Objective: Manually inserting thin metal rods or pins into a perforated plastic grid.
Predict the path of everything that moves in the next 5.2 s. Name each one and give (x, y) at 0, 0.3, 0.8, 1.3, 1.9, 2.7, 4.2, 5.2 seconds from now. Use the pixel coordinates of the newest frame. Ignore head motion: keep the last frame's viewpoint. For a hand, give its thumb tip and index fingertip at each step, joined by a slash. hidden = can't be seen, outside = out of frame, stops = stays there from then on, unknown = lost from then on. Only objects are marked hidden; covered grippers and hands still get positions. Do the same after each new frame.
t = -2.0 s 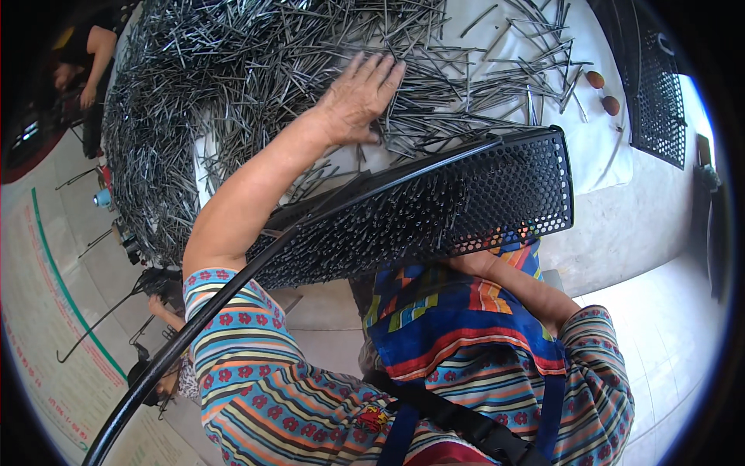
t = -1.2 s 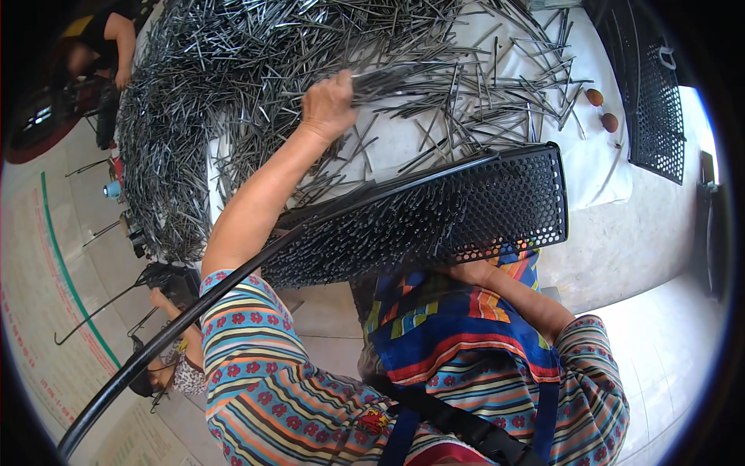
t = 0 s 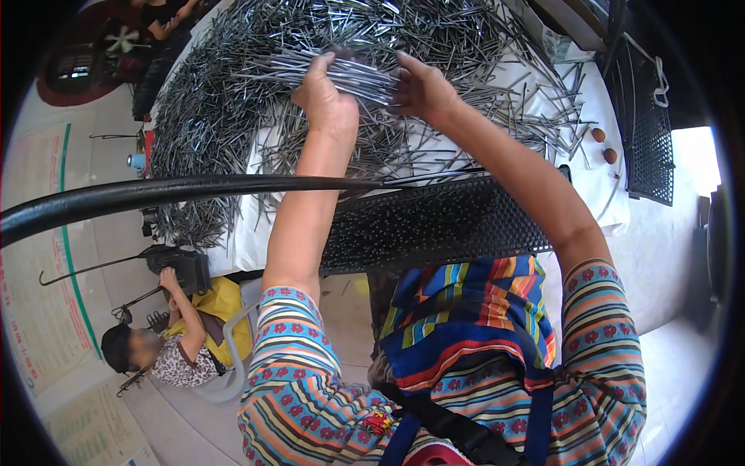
bundle of thin metal rods: (347, 78) (333, 55) (380, 101) (353, 124) (265, 124) (252, 226) (462, 267) (459, 269)
left hand: (330, 55)/(325, 53) (366, 50)/(343, 43) (396, 103)/(402, 94) (370, 120)/(366, 109) (284, 111)/(289, 108) (256, 217)/(253, 218) (476, 283)/(476, 272) (472, 280)/(472, 269)
right hand: (389, 58)/(374, 80) (369, 53)/(357, 71) (396, 53)/(376, 75) (429, 92)/(430, 81) (360, 87)/(362, 94) (375, 280)/(375, 278) (513, 230)/(510, 227) (503, 219)/(503, 215)

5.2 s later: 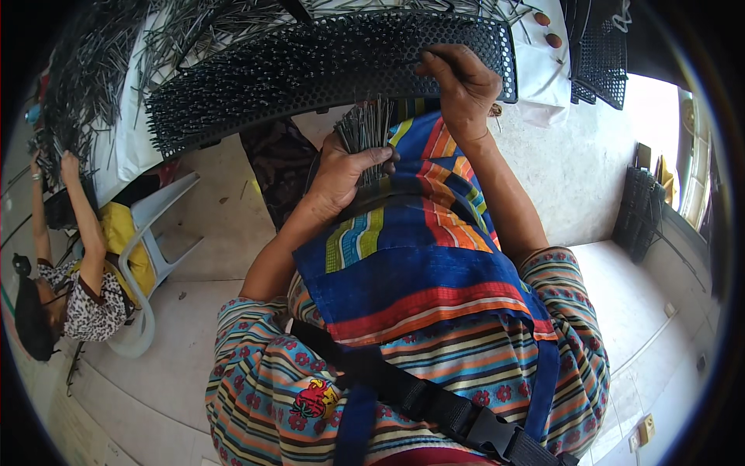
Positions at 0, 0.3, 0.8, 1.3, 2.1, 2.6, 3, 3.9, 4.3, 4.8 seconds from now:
bundle of thin metal rods: (367, 137) (368, 136) (377, 138) (379, 138) (371, 134) (379, 130) (376, 130) (364, 162) (334, 144) (328, 146)
left hand: (387, 149)/(386, 136) (390, 146)/(390, 135) (398, 154)/(399, 136) (397, 160)/(399, 141) (389, 162)/(393, 136) (395, 158)/(402, 138) (395, 156)/(400, 136) (383, 197)/(392, 163) (355, 157)/(356, 135) (351, 156)/(348, 134)
right hand: (425, 58)/(426, 52) (406, 63)/(401, 50) (396, 102)/(391, 77) (399, 99)/(394, 91) outside outside outside (349, 173)/(328, 109) (355, 137)/(360, 128) (351, 126)/(353, 129)

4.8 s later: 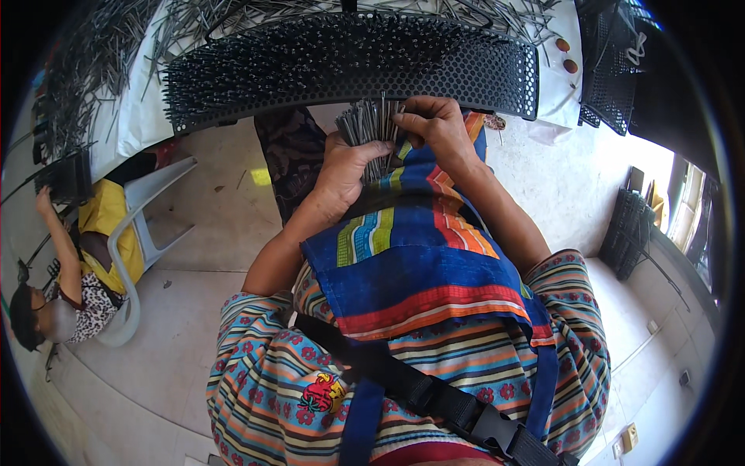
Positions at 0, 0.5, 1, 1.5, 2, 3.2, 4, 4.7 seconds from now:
right hand: (395, 117)/(396, 121) (393, 108)/(392, 113) (419, 67)/(422, 59) (400, 70)/(401, 59) (391, 75)/(393, 70) (431, 70)/(431, 62) (426, 88)/(426, 87) (433, 72)/(435, 63)

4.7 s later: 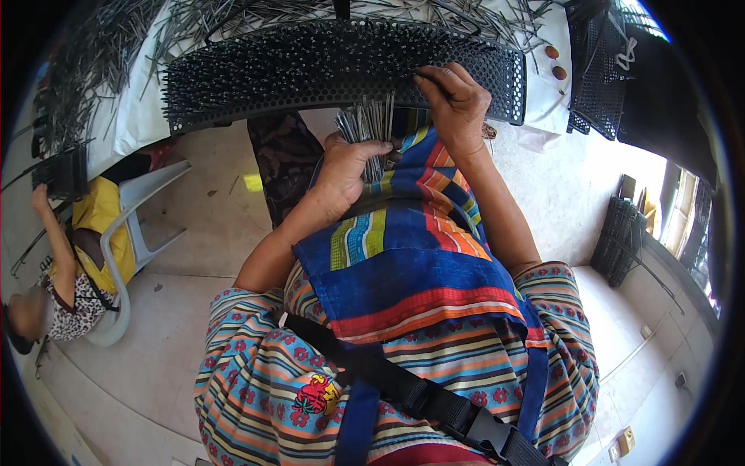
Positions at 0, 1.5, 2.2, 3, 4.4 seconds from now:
bundle of thin metal rods: (369, 134) (364, 136) (330, 144) (334, 135) (335, 132)
left hand: (387, 145)/(389, 133) (383, 145)/(386, 130) (348, 144)/(354, 141) (354, 135)/(357, 125) (354, 132)/(359, 124)
right hand: (421, 79)/(423, 70) (418, 92)/(416, 75) (361, 73)/(364, 64) (352, 79)/(345, 66) (383, 71)/(382, 66)

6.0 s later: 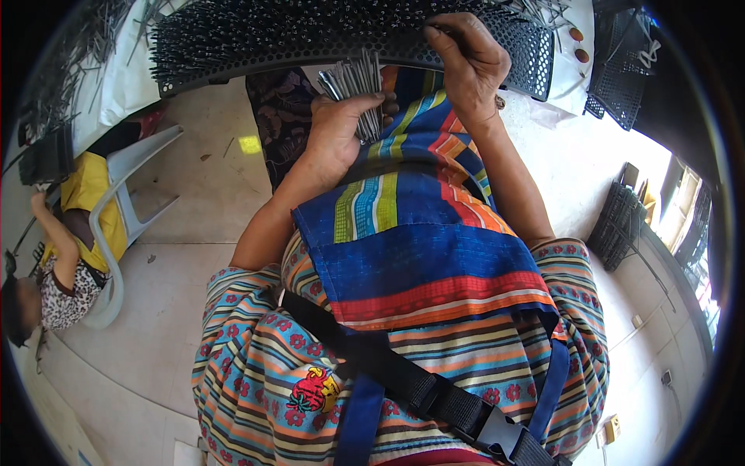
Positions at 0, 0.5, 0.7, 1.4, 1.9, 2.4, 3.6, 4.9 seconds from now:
bundle of thin metal rods: (357, 93) (362, 92) (362, 91) (367, 109) (374, 107) (383, 97) (381, 96) (337, 105)
left hand: (377, 93)/(381, 85) (384, 96)/(387, 88) (386, 94)/(389, 85) (388, 114)/(392, 101) (391, 119)/(394, 107) (401, 105)/(403, 92) (405, 104)/(407, 92) (358, 107)/(363, 96)
right hand: (437, 29)/(436, 21) (409, 37)/(405, 24) (404, 36)/(394, 24) (453, 35)/(456, 29) (453, 36)/(456, 30) (427, 42)/(431, 33) (447, 49)/(452, 42) (365, 35)/(366, 25)

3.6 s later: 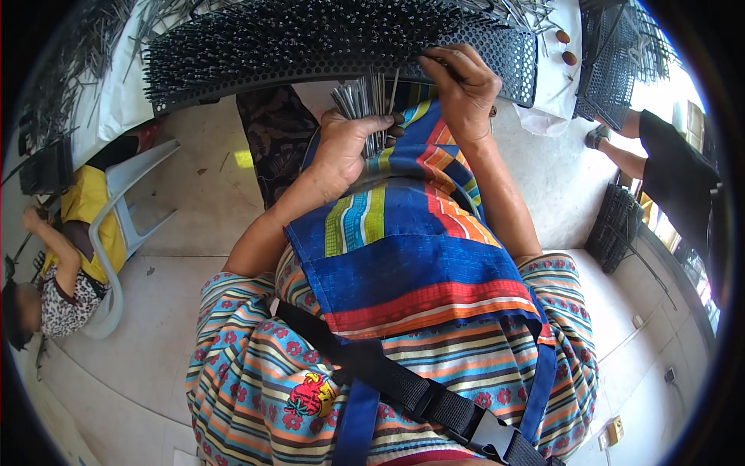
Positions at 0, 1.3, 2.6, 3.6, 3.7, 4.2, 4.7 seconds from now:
bundle of thin metal rods: (365, 112) (323, 121) (322, 121) (325, 121) (326, 120) (339, 110) (348, 115)
left hand: (388, 119)/(391, 106) (343, 123)/(347, 112) (341, 119)/(349, 111) (347, 120)/(352, 111) (351, 123)/(354, 110) (359, 112)/(364, 97) (369, 114)/(372, 97)
right hand: (428, 62)/(432, 54) (345, 52)/(346, 42) (363, 52)/(367, 42) (346, 61)/(351, 51) (346, 66)/(355, 56) (383, 47)/(384, 39) (369, 88)/(376, 86)

